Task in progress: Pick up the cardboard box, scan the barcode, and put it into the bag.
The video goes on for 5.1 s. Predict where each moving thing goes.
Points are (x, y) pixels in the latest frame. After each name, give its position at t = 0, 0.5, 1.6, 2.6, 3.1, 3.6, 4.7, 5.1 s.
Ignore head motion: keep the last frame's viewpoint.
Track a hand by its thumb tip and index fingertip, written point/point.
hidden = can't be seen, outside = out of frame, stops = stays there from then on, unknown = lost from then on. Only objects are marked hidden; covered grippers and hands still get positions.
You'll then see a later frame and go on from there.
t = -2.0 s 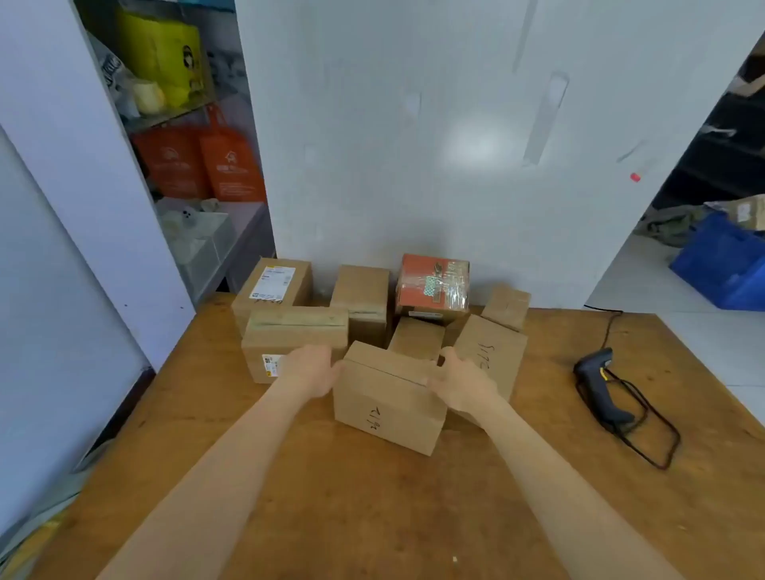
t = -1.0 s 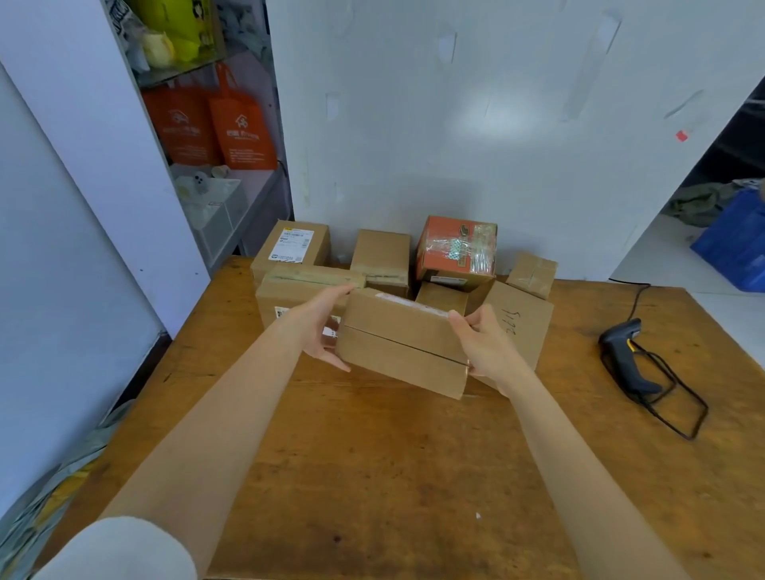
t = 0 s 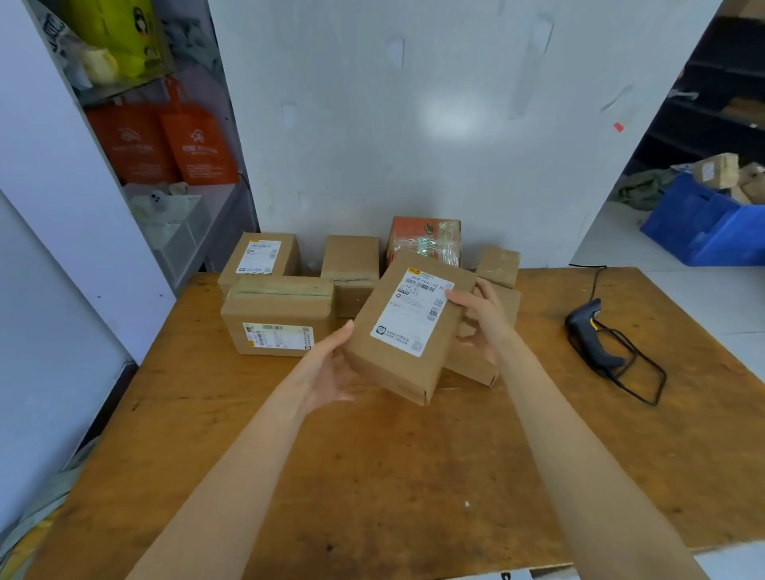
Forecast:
brown cardboard box with label and handwriting: (409, 325) (455, 353) (571, 339) (564, 340) (557, 344) (556, 346) (438, 379) (232, 497)
black corded barcode scanner: (591, 336) (591, 336) (589, 328) (686, 337) (669, 352) (675, 346) (585, 392) (585, 392)
left hand: (363, 331)/(364, 338) (431, 364)/(427, 349) (580, 345)/(542, 331) (573, 350)/(533, 330) (571, 358)/(521, 333) (565, 360)/(517, 334) (442, 408)/(397, 382) (168, 526)/(190, 514)
right hand: (444, 294)/(454, 279) (480, 320)/(472, 292) (592, 350)/(605, 339) (694, 336)/(674, 336) (686, 354)/(655, 362) (684, 353)/(660, 357) (518, 366)/(510, 346) (275, 483)/(277, 432)

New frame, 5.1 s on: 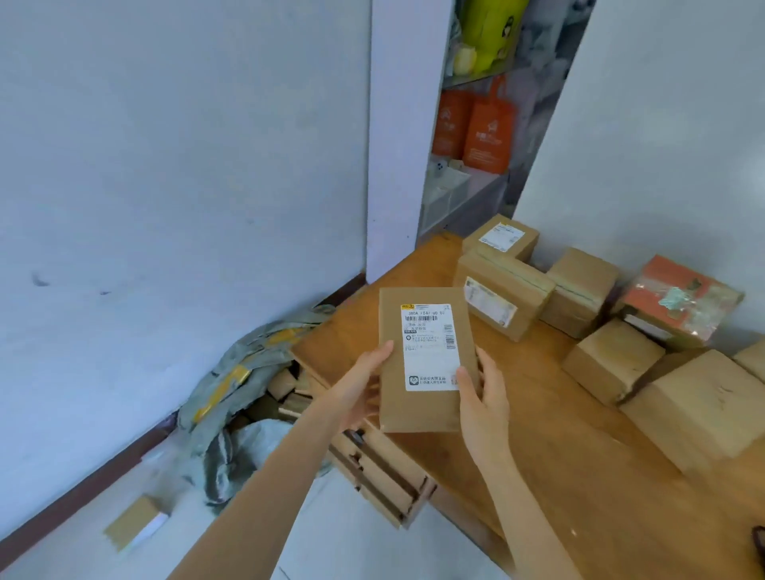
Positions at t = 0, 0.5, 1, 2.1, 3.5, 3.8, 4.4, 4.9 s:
brown cardboard box with label and handwriting: (427, 359) (253, 290) (250, 305) hidden hidden hidden hidden hidden
brown cardboard box with label and handwriting: (697, 410) (697, 410) (697, 410) (697, 410) (729, 430) (729, 449) (730, 463) (677, 451)
left hand: (398, 344)/(397, 354) (217, 281)/(236, 287) (233, 259)/(237, 265) (540, 382)/(543, 393) (698, 403)/(697, 415) (705, 418)/(715, 432) (718, 425)/(683, 424) (691, 442)/(629, 407)
right hand: (459, 365)/(472, 342) (276, 288)/(282, 273) (290, 268)/(289, 273) (585, 407)/(576, 410) (764, 451)/outside outside/(740, 485) outside/(719, 497) outside

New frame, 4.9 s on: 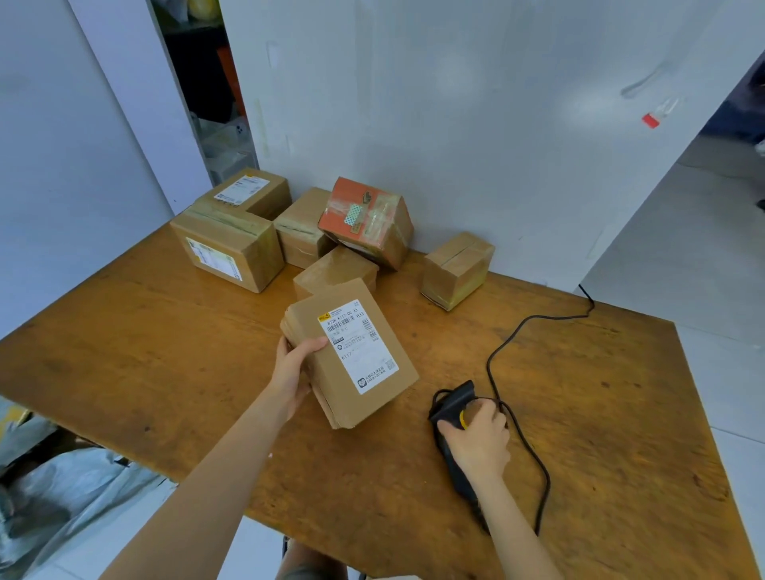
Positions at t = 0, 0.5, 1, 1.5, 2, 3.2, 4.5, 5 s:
brown cardboard box with label and handwriting: (350, 353) (364, 349) (372, 356) (374, 357) (358, 352) (314, 338) outside (29, 396)
black corded barcode scanner: (455, 437) (462, 394) (427, 393) (422, 393) (457, 395) (445, 415) stops
left hand: (327, 341)/(307, 326) (344, 336)/(317, 320) (364, 343)/(333, 318) (364, 345)/(336, 318) (341, 341)/(308, 319) (250, 349)/(232, 364) outside outside
right hand: (440, 420)/(474, 406) (433, 389)/(454, 378) (419, 382)/(406, 371) (413, 384)/(401, 364) (431, 398)/(451, 393) (347, 351)/(355, 324) outside outside

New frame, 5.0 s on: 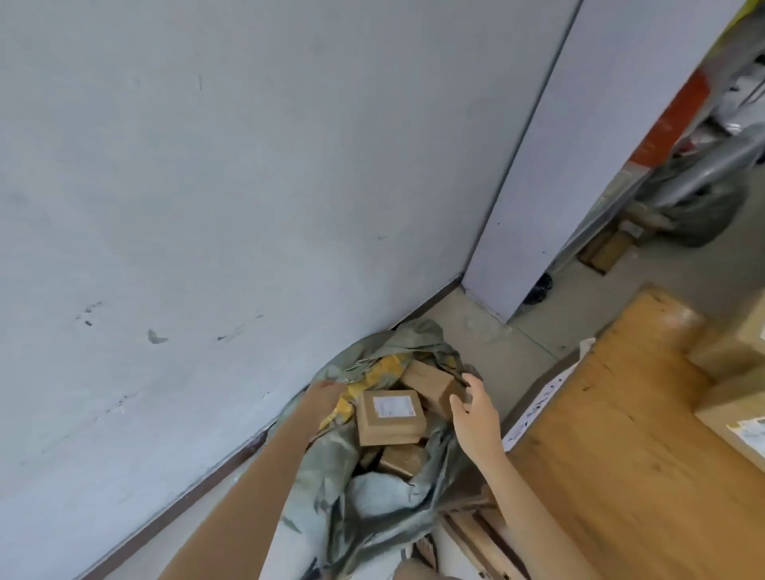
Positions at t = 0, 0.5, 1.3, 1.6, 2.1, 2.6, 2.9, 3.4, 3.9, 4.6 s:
left hand: (344, 392)/(340, 390) (453, 409)/(449, 407) outside outside outside outside outside outside outside outside
right hand: (452, 395)/(462, 374) (524, 481)/(531, 462) outside outside outside outside outside outside outside outside

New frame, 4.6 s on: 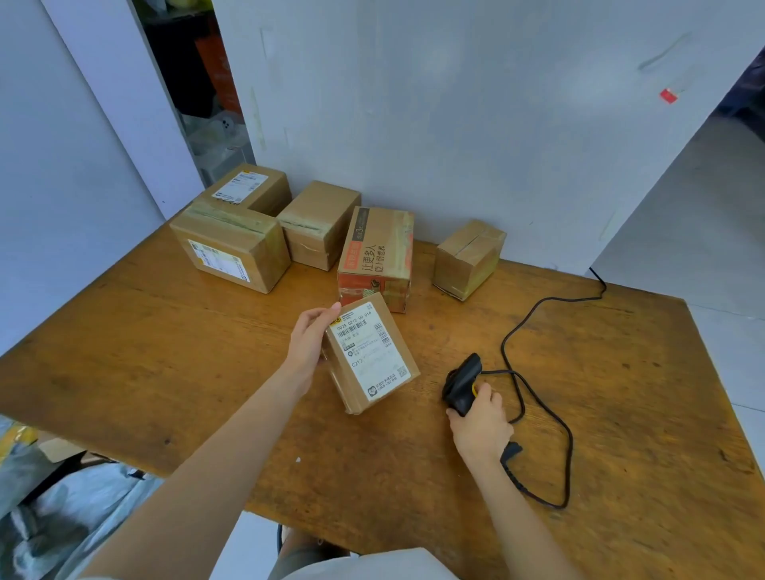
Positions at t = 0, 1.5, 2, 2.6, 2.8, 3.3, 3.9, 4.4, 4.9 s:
small taped brown cardboard box: (369, 353) (374, 342) (359, 341) outside outside outside outside stops
black corded barcode scanner: (469, 397) (456, 404) (446, 410) stops
left hand: (340, 306)/(335, 314) (340, 305)/(334, 315) (317, 314)/(320, 325) (2, 409)/(31, 416) outside outside outside outside (158, 360)/(162, 368)
right hand: (447, 406)/(480, 386) (431, 411)/(463, 403) (387, 379)/(405, 356) (108, 398)/(135, 367) outside outside outside outside (135, 399)/(150, 395)

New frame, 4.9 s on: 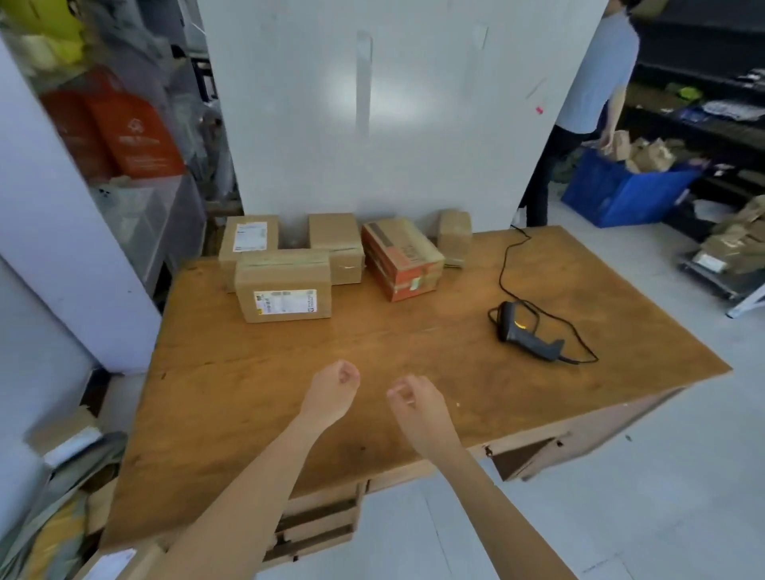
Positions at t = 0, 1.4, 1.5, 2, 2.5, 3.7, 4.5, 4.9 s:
orange and brown printed box: (403, 257) (405, 251) (409, 254) (431, 272) (446, 280) (433, 307) stops
black corded barcode scanner: (524, 332) (524, 332) (524, 332) (524, 332) (524, 332) (517, 330) (512, 293) (511, 293)
left hand: (355, 373)/(362, 377) (418, 270)/(397, 251) (421, 255)/(392, 253) (468, 250)/(464, 258) (433, 265)/(440, 264) (431, 291)/(408, 287) (436, 288)/(409, 281) (440, 285)/(409, 278)
right hand: (390, 390)/(387, 388) (438, 263)/(437, 251) (437, 268)/(439, 249) (471, 278)/(461, 278) (494, 267)/(463, 299) (502, 340)/(518, 314) (508, 289)/(501, 299) (506, 287)/(495, 290)

